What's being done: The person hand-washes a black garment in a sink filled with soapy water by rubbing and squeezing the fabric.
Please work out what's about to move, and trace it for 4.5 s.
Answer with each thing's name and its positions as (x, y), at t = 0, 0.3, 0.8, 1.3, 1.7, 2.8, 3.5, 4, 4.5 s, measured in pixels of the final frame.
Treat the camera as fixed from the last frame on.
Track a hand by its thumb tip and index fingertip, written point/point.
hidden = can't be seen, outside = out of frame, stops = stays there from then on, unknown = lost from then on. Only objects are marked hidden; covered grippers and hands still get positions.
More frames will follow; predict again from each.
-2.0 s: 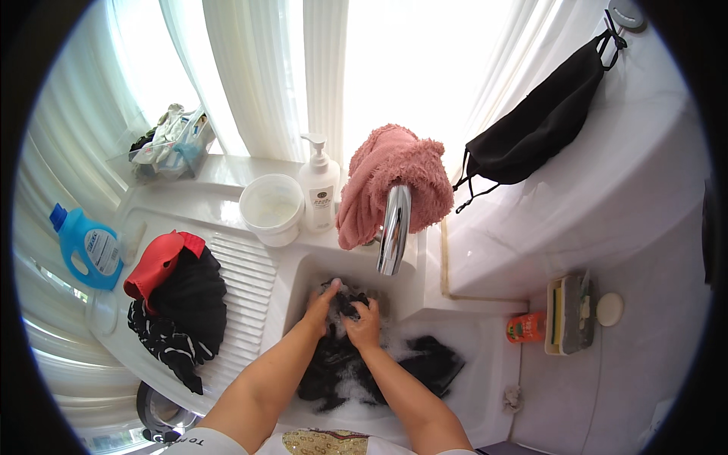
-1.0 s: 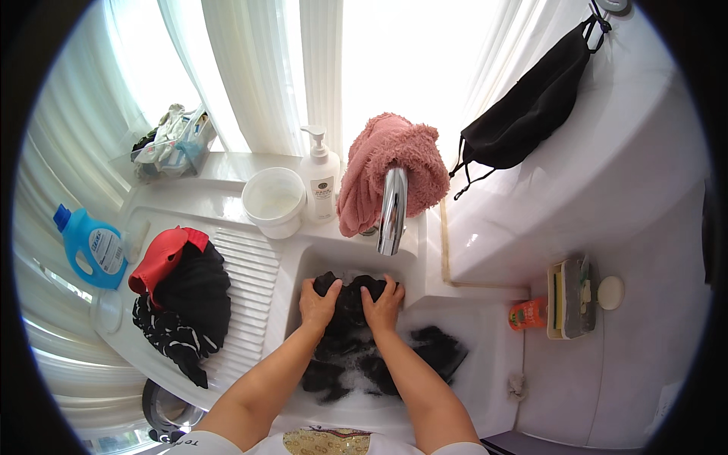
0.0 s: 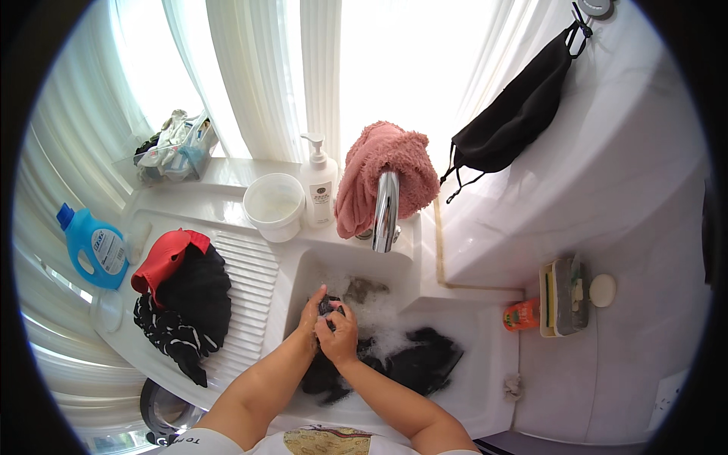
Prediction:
black garment: (330, 362) (332, 363) (350, 353) (343, 343) (333, 352) (327, 352) (335, 357) (346, 331) (343, 342)
left hand: (328, 291)/(335, 300) (331, 296)/(336, 301) (350, 310)/(338, 298) (340, 291)/(345, 294) (332, 294)/(339, 301) (336, 288)/(341, 288) (335, 295)/(340, 304) (336, 288)/(323, 280) (334, 278)/(335, 281)
right hand: (328, 315)/(334, 317) (330, 314)/(333, 317) (349, 323)/(356, 301) (342, 306)/(350, 308) (334, 314)/(339, 320) (322, 318)/(339, 300) (337, 313)/(341, 318) (359, 301)/(364, 284) (343, 305)/(353, 296)

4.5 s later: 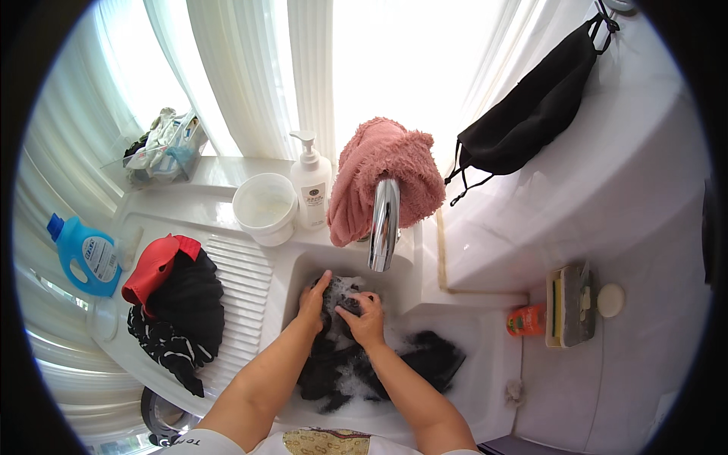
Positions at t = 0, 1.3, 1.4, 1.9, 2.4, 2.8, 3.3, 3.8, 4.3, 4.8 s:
black garment: (339, 347) (345, 359) (332, 354) (323, 375) (351, 356) (386, 362) (363, 345) (363, 367) (353, 348) (338, 359)
left hand: (328, 280)/(330, 283) (343, 308)/(335, 299) (331, 293)/(327, 291) (322, 297)/(330, 302) (343, 306)/(337, 309) (362, 374)/(372, 316) (305, 301)/(295, 289) (334, 340)/(340, 308) (324, 315)/(322, 300) (324, 304)/(337, 314)
right hand: (338, 309)/(348, 300) (358, 321)/(359, 303) (354, 317)/(356, 302) (325, 318)/(333, 327) (355, 355)/(379, 312) (408, 323)/(409, 312) (403, 332)/(406, 324) (359, 345)/(356, 332) (365, 320)/(363, 305) (337, 319)/(343, 324)

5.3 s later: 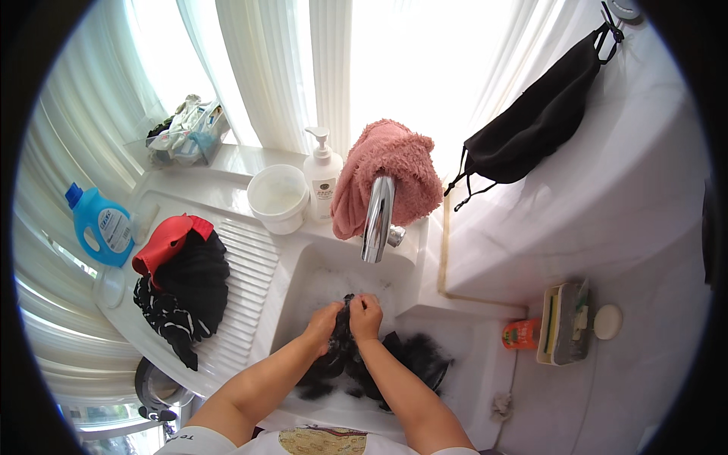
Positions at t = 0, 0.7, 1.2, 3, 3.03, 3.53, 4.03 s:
black garment: (344, 350) (344, 340) (335, 365) (340, 348) (334, 346) (338, 350) (356, 366)
left hand: (337, 298)/(341, 306) (326, 289)/(335, 292) (329, 304)/(340, 313) (331, 304)/(332, 311) (329, 300)/(331, 308) (325, 294)/(324, 301) (330, 317)/(332, 303)
right hand: (352, 299)/(354, 303) (359, 317)/(354, 317) (333, 313)/(346, 322) (351, 309)/(353, 318) (340, 315)/(345, 323) (341, 299)/(347, 310) (356, 322)/(360, 305)

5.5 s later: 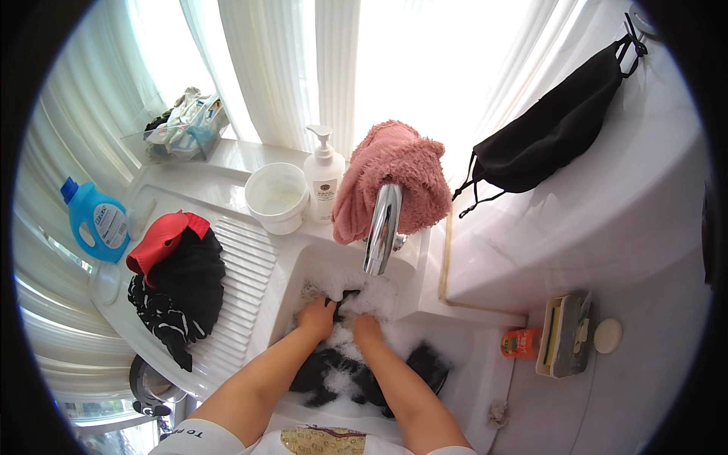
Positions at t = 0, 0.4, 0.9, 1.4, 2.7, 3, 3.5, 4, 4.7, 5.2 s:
black garment: (346, 364) (344, 336) (337, 366) (345, 356) (341, 335) (349, 346) (329, 339) (324, 337) (331, 326) (353, 346)
left hand: (325, 320)/(332, 302) (319, 287)/(331, 276) (335, 296)/(339, 310) (333, 318)/(331, 289) (326, 282)/(313, 273) (340, 320)/(328, 310) (319, 290)/(332, 297) (287, 270)/(296, 281) (276, 269)/(277, 274) (326, 366)/(323, 360)
right hand: (350, 320)/(351, 302) (369, 320)/(362, 307) (342, 309)/(349, 316) (357, 322)/(356, 304) (358, 315)/(360, 291) (362, 333)/(359, 306) (348, 323)/(353, 303) (354, 328)/(365, 307) (389, 328)/(391, 307) (376, 335)/(383, 334)

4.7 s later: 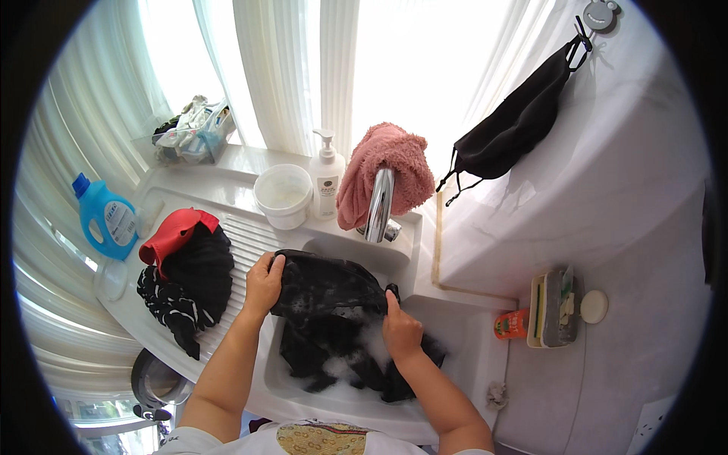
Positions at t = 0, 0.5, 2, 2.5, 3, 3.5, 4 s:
black garment: (333, 313) (353, 337) (332, 320) (348, 334) (343, 328) (349, 336) (341, 333)
left hand: (283, 259)/(284, 265) (328, 356)/(325, 351) (319, 289)/(317, 275) (334, 307)/(334, 300) (333, 296)/(330, 289) (344, 332)/(340, 289) (330, 289)/(335, 271)
right hand: (387, 316)/(388, 296) (375, 328)/(382, 327) (377, 304)/(373, 300) (373, 316)/(376, 322) (356, 308)/(361, 305) (362, 314)/(359, 293) (353, 305)/(363, 295)

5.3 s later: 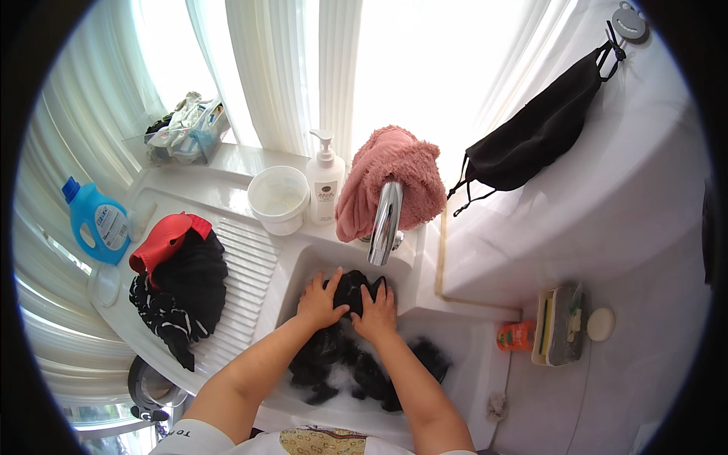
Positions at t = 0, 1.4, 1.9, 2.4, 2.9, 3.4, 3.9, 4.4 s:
black garment: (346, 336) (341, 347) (343, 355) (337, 357) (341, 340) (338, 339) (339, 347) (340, 338)
left hand: (340, 309)/(338, 275) (343, 290)/(336, 292) (335, 311)/(332, 301) (340, 291)/(342, 299) (349, 288)/(331, 274) (327, 301)/(317, 279) (324, 320)/(324, 311) (331, 290)/(349, 301)
right hand: (354, 313)/(363, 289) (344, 298)/(351, 294) (356, 323)/(357, 305) (341, 303)/(353, 302) (361, 300)/(373, 287) (348, 312)/(363, 301) (359, 309)/(359, 299) (349, 309)/(358, 297)

